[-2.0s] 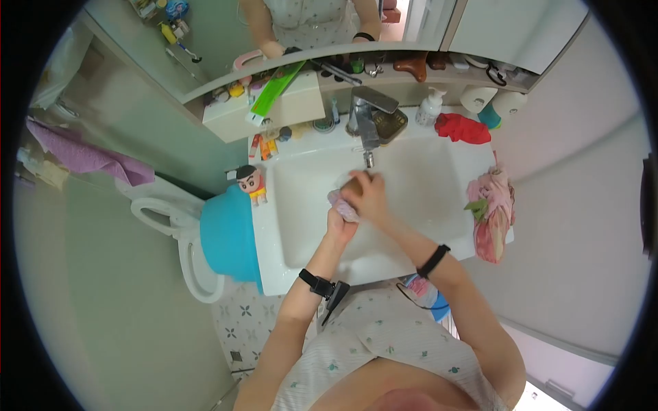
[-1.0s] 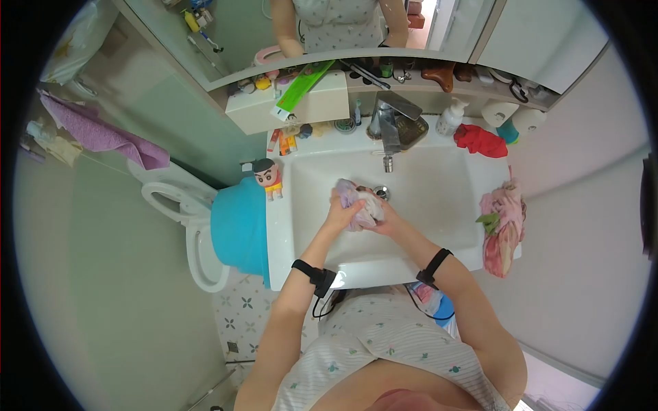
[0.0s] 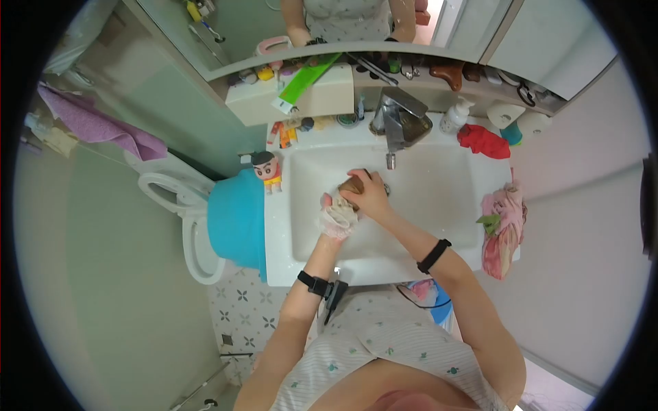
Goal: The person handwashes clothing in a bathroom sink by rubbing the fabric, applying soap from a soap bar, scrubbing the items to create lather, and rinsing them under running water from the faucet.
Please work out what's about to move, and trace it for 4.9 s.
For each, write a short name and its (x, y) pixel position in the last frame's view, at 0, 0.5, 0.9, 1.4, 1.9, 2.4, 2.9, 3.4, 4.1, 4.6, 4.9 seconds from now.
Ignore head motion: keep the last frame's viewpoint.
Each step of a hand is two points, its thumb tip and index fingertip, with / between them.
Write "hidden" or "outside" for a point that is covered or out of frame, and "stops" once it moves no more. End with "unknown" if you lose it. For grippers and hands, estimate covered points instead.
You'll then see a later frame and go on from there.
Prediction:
brown soap bar: (352, 187) (374, 204) (362, 192) (374, 198) (385, 201) (361, 202) (338, 207) (338, 209) (357, 191) (378, 195) (383, 203)
small cream sock: (339, 216) (342, 197) (349, 209) (333, 194) (346, 203) (356, 223) (337, 231) (342, 241) (359, 223) stops
small lilac sock: (331, 228) (316, 194) (341, 194) (363, 216) (357, 231) (349, 192) hidden hidden (348, 208) (337, 234) (345, 232)
left hand: (325, 193)/(349, 185) (333, 204)/(344, 183) (342, 211)/(344, 202) (352, 221)/(355, 211) (352, 233)/(356, 210) (347, 185)/(362, 184) (330, 188)/(350, 183) (331, 197)/(346, 190) (327, 194)/(354, 194) (332, 220)/(328, 205) (337, 233)/(356, 215)
right hand: (337, 212)/(341, 189) (374, 187)/(367, 190) (362, 184)/(360, 173) (366, 192)/(368, 189) (375, 191)/(380, 187) (354, 207)/(361, 189) (336, 211)/(339, 188) (334, 219)/(336, 196) (345, 203)/(352, 185) (370, 193)/(375, 182) (374, 201)/(379, 188)

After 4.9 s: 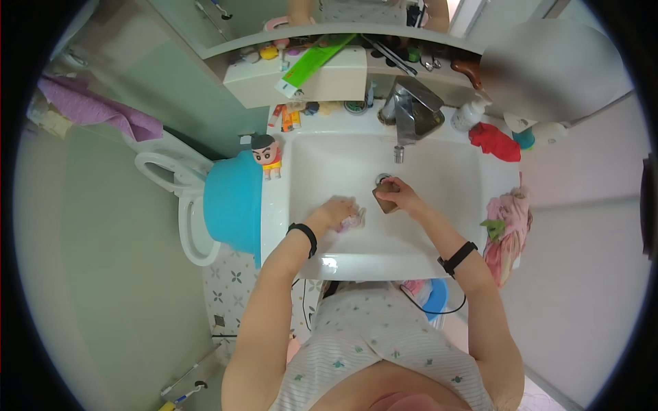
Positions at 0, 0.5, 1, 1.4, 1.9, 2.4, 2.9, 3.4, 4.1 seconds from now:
brown soap bar: (387, 197) (365, 199) (392, 199) (394, 190) (374, 186) (411, 190) (437, 198) (434, 184) (428, 118)
small cream sock: (355, 217) (364, 170) (346, 214) (360, 199) (363, 215) (400, 221) (406, 212) (418, 198) (378, 211)
small lilac sock: (344, 223) (355, 183) (340, 189) (353, 216) (362, 196) (367, 204) (396, 207) (426, 211) hidden
left hand: (336, 223)/(357, 207) (357, 188)/(367, 184) (354, 194)/(359, 198) (346, 220)/(353, 196) (361, 182)/(375, 190) (368, 214)/(358, 193) (409, 216)/(399, 200) (409, 184)/(419, 189) (376, 208)/(381, 204)
right hand: (378, 195)/(383, 181) (354, 202)/(366, 183) (382, 191)/(391, 186) (385, 181)/(392, 173) (361, 188)/(373, 177) (402, 183)/(406, 180) (426, 195)/(431, 187) (418, 184)/(431, 176) (417, 117)/(426, 100)

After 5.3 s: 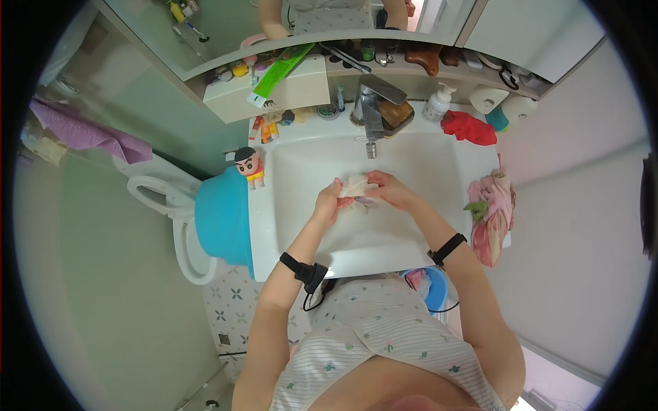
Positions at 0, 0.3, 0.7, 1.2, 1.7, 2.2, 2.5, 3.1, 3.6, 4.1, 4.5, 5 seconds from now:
small cream sock: (355, 187) (348, 193) (344, 192) (335, 187) (324, 182) (302, 197) (333, 189) (334, 194) (329, 199) (333, 194) (337, 190) (347, 181)
left hand: (337, 178)/(349, 185) (351, 194)/(351, 194) (334, 176)/(343, 185) (331, 175)/(346, 176) (292, 167)/(315, 170) (263, 176)/(282, 174) (328, 191)/(331, 188) (328, 177)/(340, 178) (328, 180)/(338, 182) (332, 174)/(343, 179) (343, 185)/(340, 182) (336, 180)/(347, 179)
right hand: (366, 191)/(361, 182) (358, 193)/(349, 183) (351, 167)/(349, 179) (322, 184)/(332, 194) (348, 176)/(349, 174) (347, 193)/(350, 193) (333, 193)/(328, 184) (334, 171)/(334, 180) (325, 183)/(335, 188) (324, 182)/(335, 186) (359, 158)/(353, 173) (356, 161)/(354, 172)

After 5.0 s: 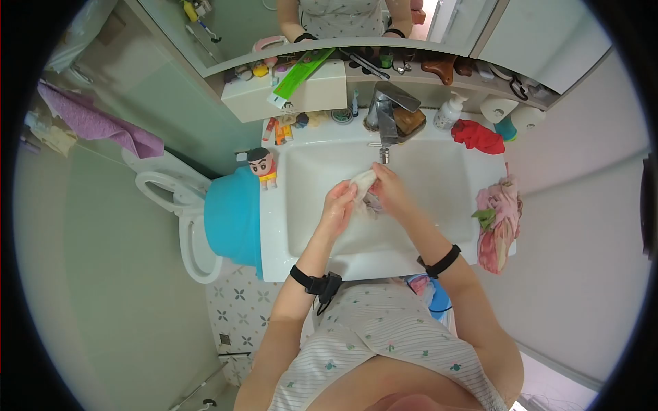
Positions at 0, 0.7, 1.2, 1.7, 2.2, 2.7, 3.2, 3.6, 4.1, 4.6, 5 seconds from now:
small cream sock: (363, 184) (354, 195) (356, 192) (359, 188) (358, 195) (358, 201) (362, 194) (365, 189) (366, 193) (376, 185) (359, 194)
left hand: (351, 183)/(361, 182) (348, 180)/(360, 181) (348, 170)/(360, 175) (351, 169)/(360, 187) (344, 171)/(356, 184) (349, 175)/(365, 182) (349, 171)/(360, 172) (350, 171)/(365, 183) (356, 205)/(356, 199) (368, 197)/(368, 191) (352, 178)/(367, 183)
right hand: (371, 165)/(368, 176) (343, 183)/(352, 188) (348, 164)/(355, 176) (368, 157)/(363, 177) (347, 182)/(354, 190) (351, 172)/(358, 169) (347, 177)/(350, 173) (367, 158)/(367, 172) (358, 168)/(369, 179) (375, 151)/(378, 169) (351, 162)/(364, 179)

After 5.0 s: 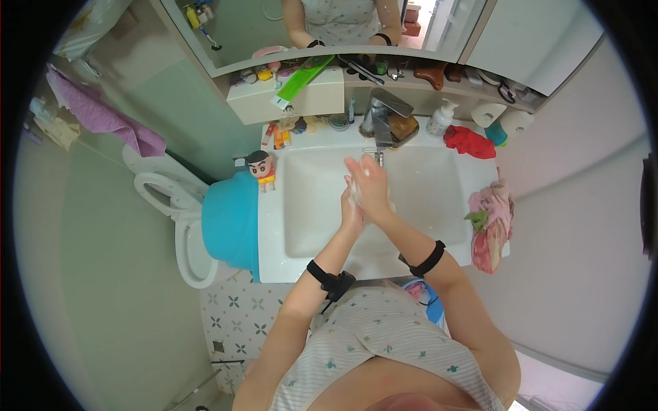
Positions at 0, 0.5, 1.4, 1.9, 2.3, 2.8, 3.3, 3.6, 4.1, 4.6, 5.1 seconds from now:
small cream sock: (356, 192) (375, 191) (362, 211) (359, 214) (356, 217) (353, 220) (360, 209) (359, 201) (357, 186) (358, 213) (357, 201)
left hand: (348, 179)/(362, 184) (369, 186)/(368, 187) (351, 186)/(363, 188) (359, 179)/(372, 183) (356, 179)/(367, 185) (347, 178)/(361, 188) (355, 176)/(364, 180) (340, 178)/(349, 183) (350, 174)/(355, 183) (341, 170)/(356, 175) (348, 179)/(356, 185)
right hand: (348, 160)/(361, 177) (378, 145)/(376, 161) (349, 170)/(353, 176) (348, 166)/(354, 173) (341, 174)/(351, 179) (353, 166)/(360, 178) (339, 181)/(349, 188) (347, 161)/(350, 174) (366, 148)/(368, 164) (347, 159)/(349, 171) (349, 158)/(352, 169)

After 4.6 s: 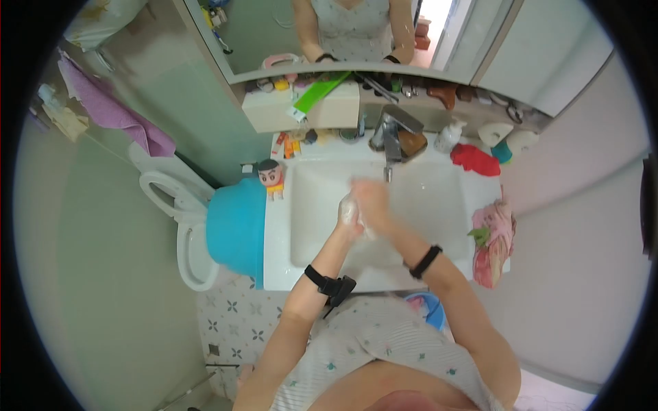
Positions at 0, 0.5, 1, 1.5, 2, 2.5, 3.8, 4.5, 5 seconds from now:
small cream sock: (366, 226) (365, 214) (364, 203) (353, 211) (362, 214) hidden hidden (365, 203) (362, 204)
left hand: (352, 184)/(366, 189) (357, 192)/(364, 198) (363, 190)/(364, 196) (356, 185)/(366, 192) (355, 188)/(366, 192) (347, 189)/(369, 191) (349, 186)/(366, 184) (344, 174)/(358, 187) (336, 171)/(350, 182)
right hand: (357, 173)/(358, 185) (360, 172)/(362, 183) (369, 160)/(360, 184) (354, 187)/(364, 198) (359, 177)/(367, 194) (359, 178)/(368, 188) (354, 184)/(359, 190) (377, 164)/(374, 182) (361, 184)/(367, 188)

